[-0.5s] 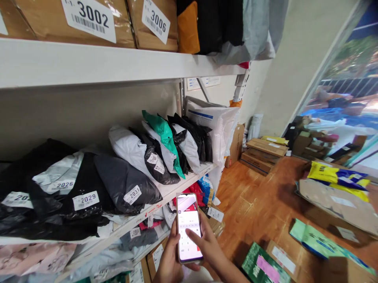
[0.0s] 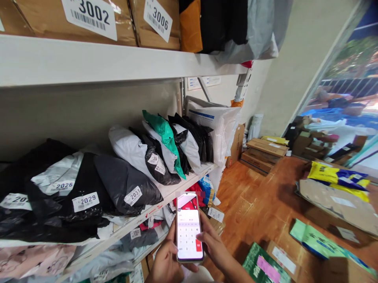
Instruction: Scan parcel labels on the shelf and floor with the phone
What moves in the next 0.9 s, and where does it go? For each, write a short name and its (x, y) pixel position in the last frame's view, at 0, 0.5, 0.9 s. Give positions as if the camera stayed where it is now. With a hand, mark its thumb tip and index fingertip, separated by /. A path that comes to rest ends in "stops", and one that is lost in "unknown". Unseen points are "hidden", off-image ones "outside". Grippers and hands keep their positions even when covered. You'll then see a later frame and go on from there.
left hand: (177, 247)/(177, 212) (180, 248)/(178, 214) (178, 238)/(183, 214)

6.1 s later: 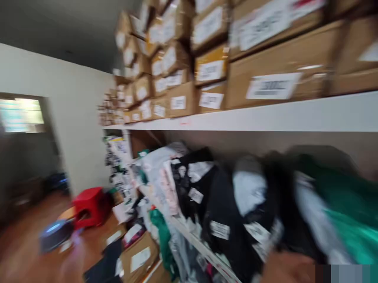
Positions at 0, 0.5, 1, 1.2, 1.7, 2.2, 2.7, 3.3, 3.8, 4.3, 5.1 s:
smartphone: hidden outside outside outside outside outside (346, 254) outside hidden hidden outside
black mailer bag with white shipping label: (286, 220) (286, 220) (281, 232) (289, 232) (277, 228) (265, 223) (273, 233) (266, 224) (258, 223) (256, 222) (247, 221)
white and black mailer bag labeled 3004: (254, 208) (254, 208) (258, 194) (260, 200) (253, 192) (253, 183) stops

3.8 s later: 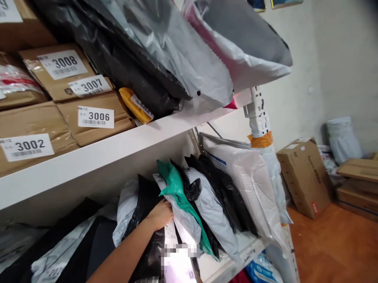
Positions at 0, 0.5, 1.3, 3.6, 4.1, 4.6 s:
black mailer bag with white shipping label: (155, 240) (152, 241) (146, 250) (159, 242) stops
left hand: (174, 216)/(177, 213) (162, 211)/(177, 200) (167, 212)/(178, 203) (161, 209)/(178, 202) stops

